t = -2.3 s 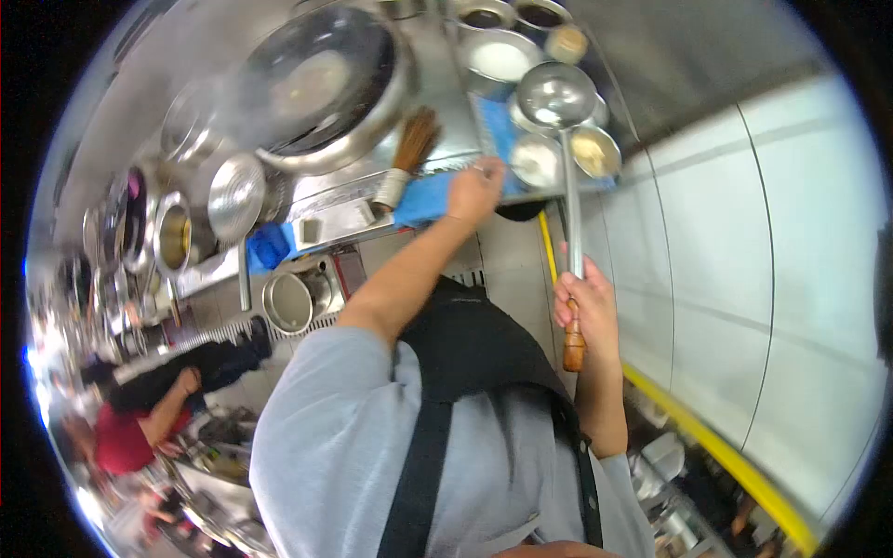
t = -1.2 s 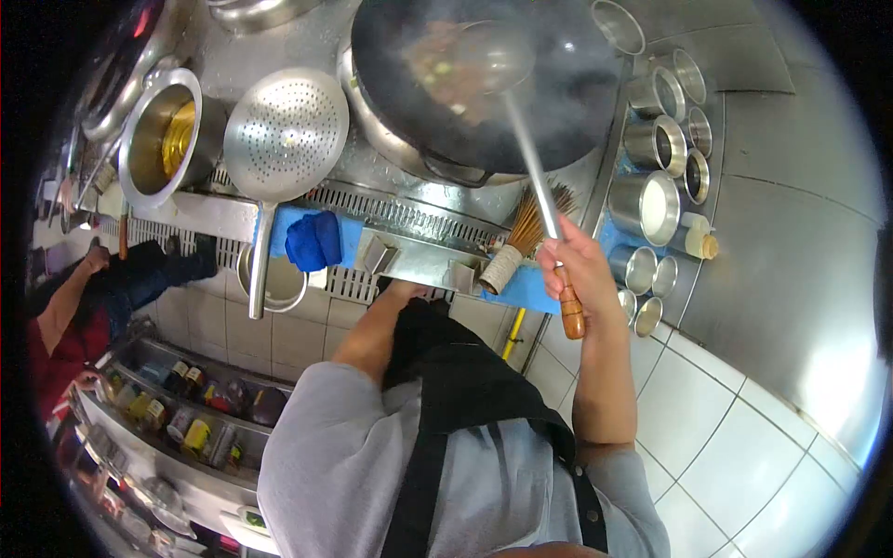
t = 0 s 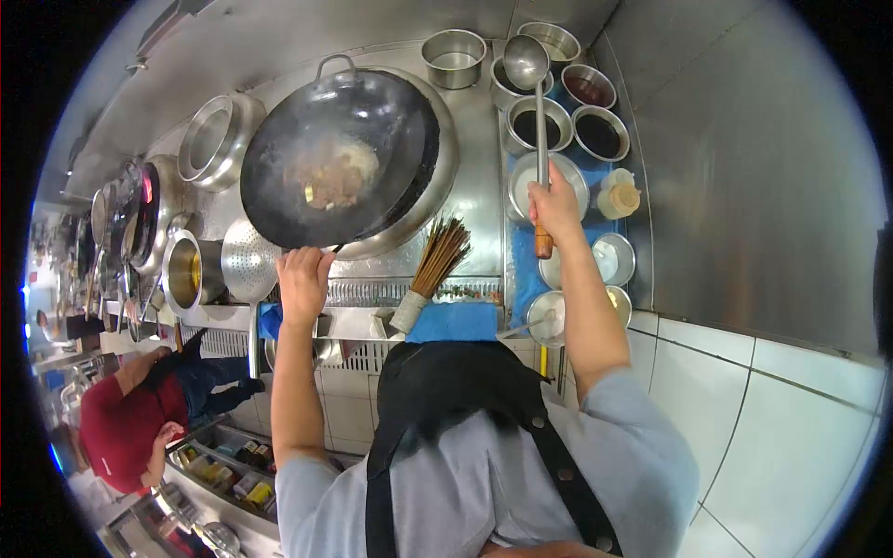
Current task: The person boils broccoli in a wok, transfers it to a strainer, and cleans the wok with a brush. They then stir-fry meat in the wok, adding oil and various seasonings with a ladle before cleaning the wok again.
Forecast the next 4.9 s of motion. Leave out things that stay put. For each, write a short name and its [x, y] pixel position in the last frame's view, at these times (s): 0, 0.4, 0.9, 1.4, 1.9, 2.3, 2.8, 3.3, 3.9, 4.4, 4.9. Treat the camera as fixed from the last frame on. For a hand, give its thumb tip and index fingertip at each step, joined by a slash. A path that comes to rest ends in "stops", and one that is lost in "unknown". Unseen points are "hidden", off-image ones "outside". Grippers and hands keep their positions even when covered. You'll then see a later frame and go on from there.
long steel ladle with wooden handle: [540, 128] [534, 132] [521, 131] [504, 129] [507, 133] [526, 131] [381, 179] [492, 179] [560, 192] [486, 180] [350, 198]
left hand: [326, 249]/[317, 257] [335, 246]/[325, 256] [330, 249]/[319, 257] [326, 250]/[317, 258] [326, 253]/[316, 260] [332, 250]/[321, 258] [327, 250]/[317, 257] [310, 301]/[298, 286] [373, 360]/[368, 357] [363, 371]/[360, 368] [403, 343]/[392, 335]
right hand: [526, 183]/[531, 155] [524, 186]/[532, 159] [507, 181]/[510, 160] [490, 176]/[493, 164] [489, 174]/[493, 158] [516, 176]/[515, 165] [399, 244]/[405, 206] [470, 253]/[496, 219] [534, 248]/[556, 222] [489, 269]/[504, 227] [386, 266]/[389, 227]

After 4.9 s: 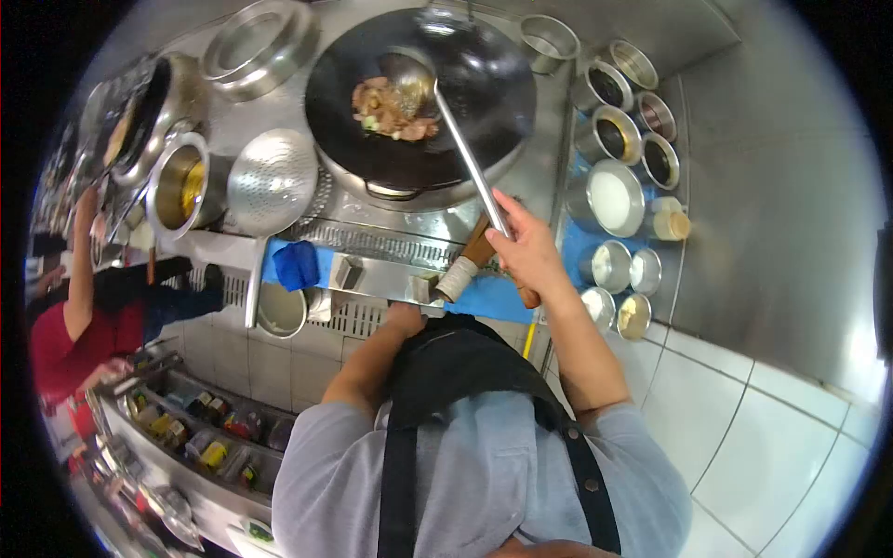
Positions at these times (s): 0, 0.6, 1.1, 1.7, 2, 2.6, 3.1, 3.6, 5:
long steel ladle with wooden handle: [462, 145] [658, 207] [671, 206] [515, 153] [440, 157] [468, 177] [530, 178] [512, 132] [412, 198]
sauce squeeze bottle with yellowish cap: [671, 225] [671, 225] [671, 225] [671, 225] [671, 225] [671, 225] [671, 227] [738, 191] [277, 145]
left hand: [424, 311]/[410, 300] [435, 324]/[423, 308] [369, 337]/[361, 321] [344, 294]/[343, 284] [329, 305]/[328, 294] [542, 255]/[558, 219] [671, 247]/[685, 206] [751, 219]/[752, 169] [287, 151]/[284, 123]
right hand: [488, 229]/[494, 189] [631, 235]/[645, 221] [635, 229]/[653, 222] [515, 232]/[529, 195] [466, 225]/[473, 186] [519, 266]/[512, 222] [550, 210]/[531, 229] [515, 196]/[505, 189] [443, 275]/[446, 228]

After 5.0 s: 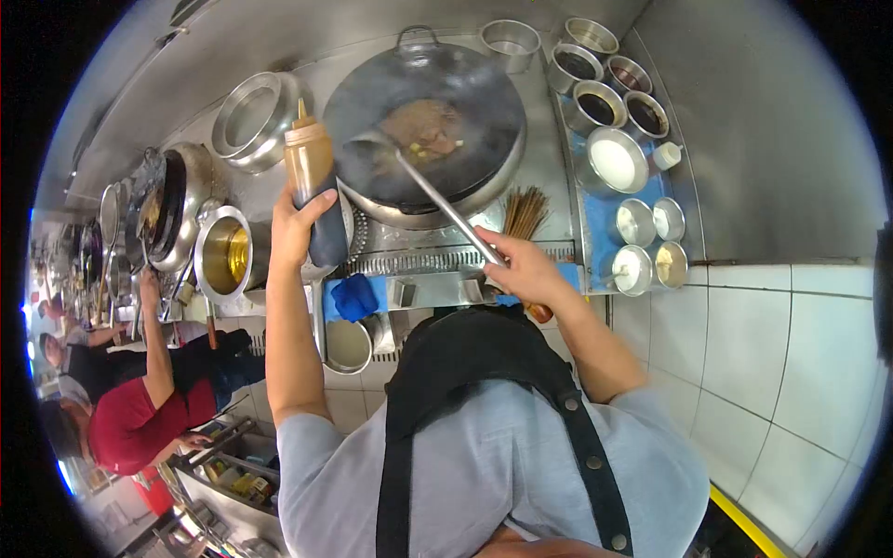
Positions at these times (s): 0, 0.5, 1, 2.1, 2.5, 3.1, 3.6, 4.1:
long steel ladle with wooden handle: [441, 204] [479, 183] [512, 181] [500, 165] [463, 186] [666, 190] [686, 209] [645, 205]
sauce squeeze bottle with yellowish cap: [315, 188] [653, 127] [674, 167] stops
left hand: [328, 188]/[317, 169] [677, 151]/[661, 107] [676, 179]/[671, 152] [446, 207]/[433, 210] [439, 206]/[429, 204] [613, 179]/[607, 166] [605, 169]/[602, 164] [584, 111]/[581, 108]
right hand: [485, 260]/[476, 221] [537, 256]/[527, 224] [555, 224]/[544, 231] [517, 240]/[515, 201] [491, 267]/[495, 229] [652, 273]/[655, 242] [681, 286]/[685, 257] [658, 290]/[651, 259]

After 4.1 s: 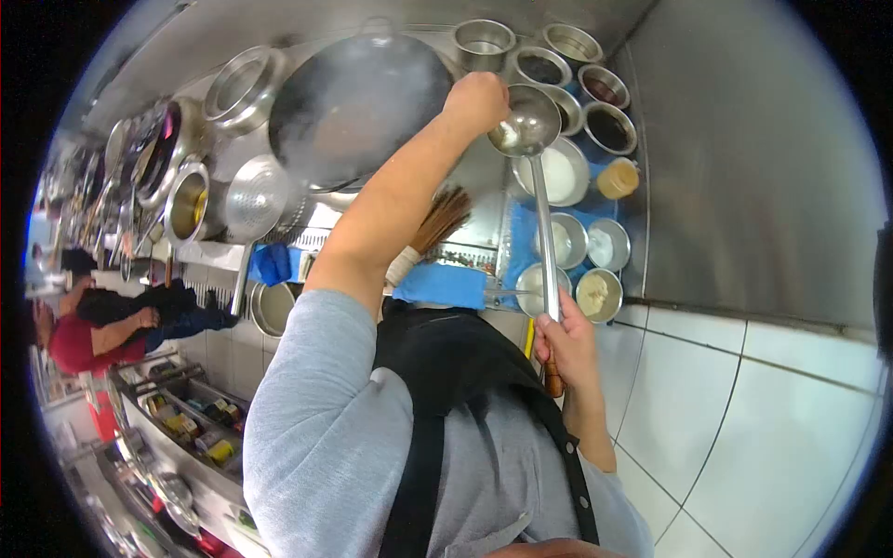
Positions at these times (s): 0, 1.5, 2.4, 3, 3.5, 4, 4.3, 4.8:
long steel ladle with wooden handle: [541, 212] [346, 164] [326, 185] [306, 234] [307, 243] [353, 233] [367, 225] [200, 183]
black two-handled wok: [360, 112] [360, 112] [335, 154] [304, 171] [281, 168] [290, 208] [290, 155] [231, 151]
folded dark blue cloth: [272, 264] [272, 259] [342, 270] [322, 277] [307, 238] [327, 219] [344, 185] [288, 284]
left hand: [495, 105]/[495, 102] [252, 246]/[263, 238] [319, 248]/[328, 244] [299, 249]/[307, 250] [284, 224]/[293, 229] [303, 217]/[312, 214] [323, 170]/[331, 173] [266, 270]/[280, 265]
right hand: [536, 314]/[543, 276] [402, 223]/[388, 180] [371, 273]/[357, 227] [351, 314]/[332, 265] [347, 335]/[335, 286] [345, 288]/[358, 256] [356, 291]/[368, 282] [218, 240]/[223, 212]

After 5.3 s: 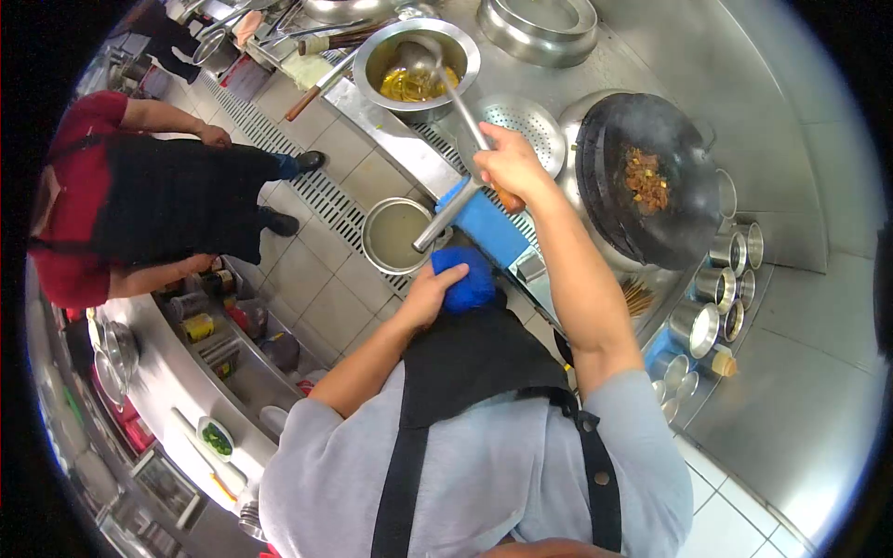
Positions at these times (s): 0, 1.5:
long steel ladle with wooden handle: [465, 114] [689, 282]
black two-handled wok: [656, 181] [690, 248]
folded dark blue cloth: [465, 278] [609, 295]
left hand: [463, 262]/[468, 254] [617, 280]/[615, 281]
right hand: [476, 155]/[474, 128] [659, 359]/[675, 330]

